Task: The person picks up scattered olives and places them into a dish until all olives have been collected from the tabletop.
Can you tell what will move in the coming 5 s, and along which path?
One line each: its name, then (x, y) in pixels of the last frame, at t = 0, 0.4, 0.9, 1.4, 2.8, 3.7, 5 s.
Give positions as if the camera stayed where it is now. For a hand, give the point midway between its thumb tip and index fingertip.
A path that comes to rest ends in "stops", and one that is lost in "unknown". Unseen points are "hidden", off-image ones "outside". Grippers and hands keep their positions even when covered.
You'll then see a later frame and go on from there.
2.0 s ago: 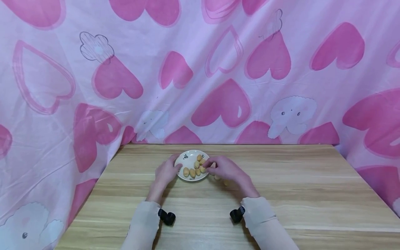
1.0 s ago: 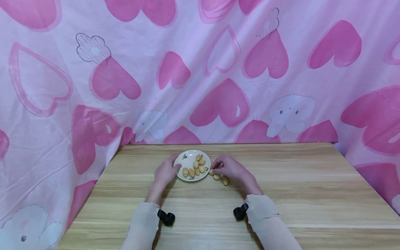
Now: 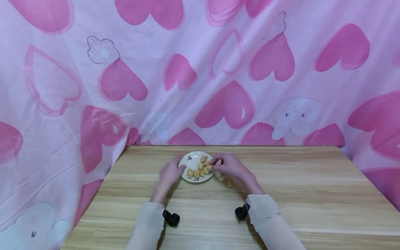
yellow olive: (209, 167) (200, 166) (193, 167) stops
yellow olive: (221, 178) (221, 178) (221, 178) (221, 178) (221, 178) (220, 178) (210, 171)
right hand: (211, 168) (200, 166) (193, 167) (194, 166) (216, 175) (221, 180) (210, 173)

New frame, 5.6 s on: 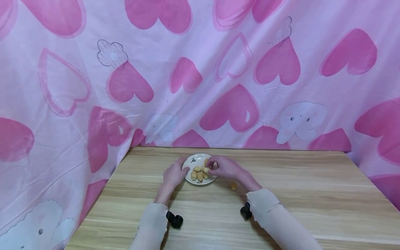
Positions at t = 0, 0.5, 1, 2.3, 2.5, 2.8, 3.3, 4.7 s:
yellow olive: (206, 169) (203, 165) (198, 161) (199, 165) stops
right hand: (207, 171) (203, 166) (199, 163) (206, 164) (208, 165) (210, 169) (218, 174) (233, 189)

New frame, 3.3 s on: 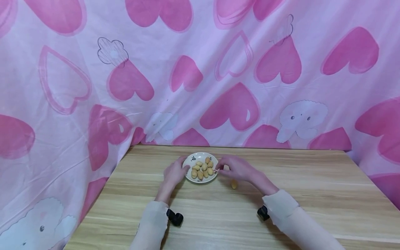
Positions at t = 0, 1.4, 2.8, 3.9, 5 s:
orange-yellow olive: (234, 185) (233, 183) (211, 164) (202, 159) (202, 160)
right hand: (218, 173) (233, 187) (209, 166) (201, 159) (218, 158)

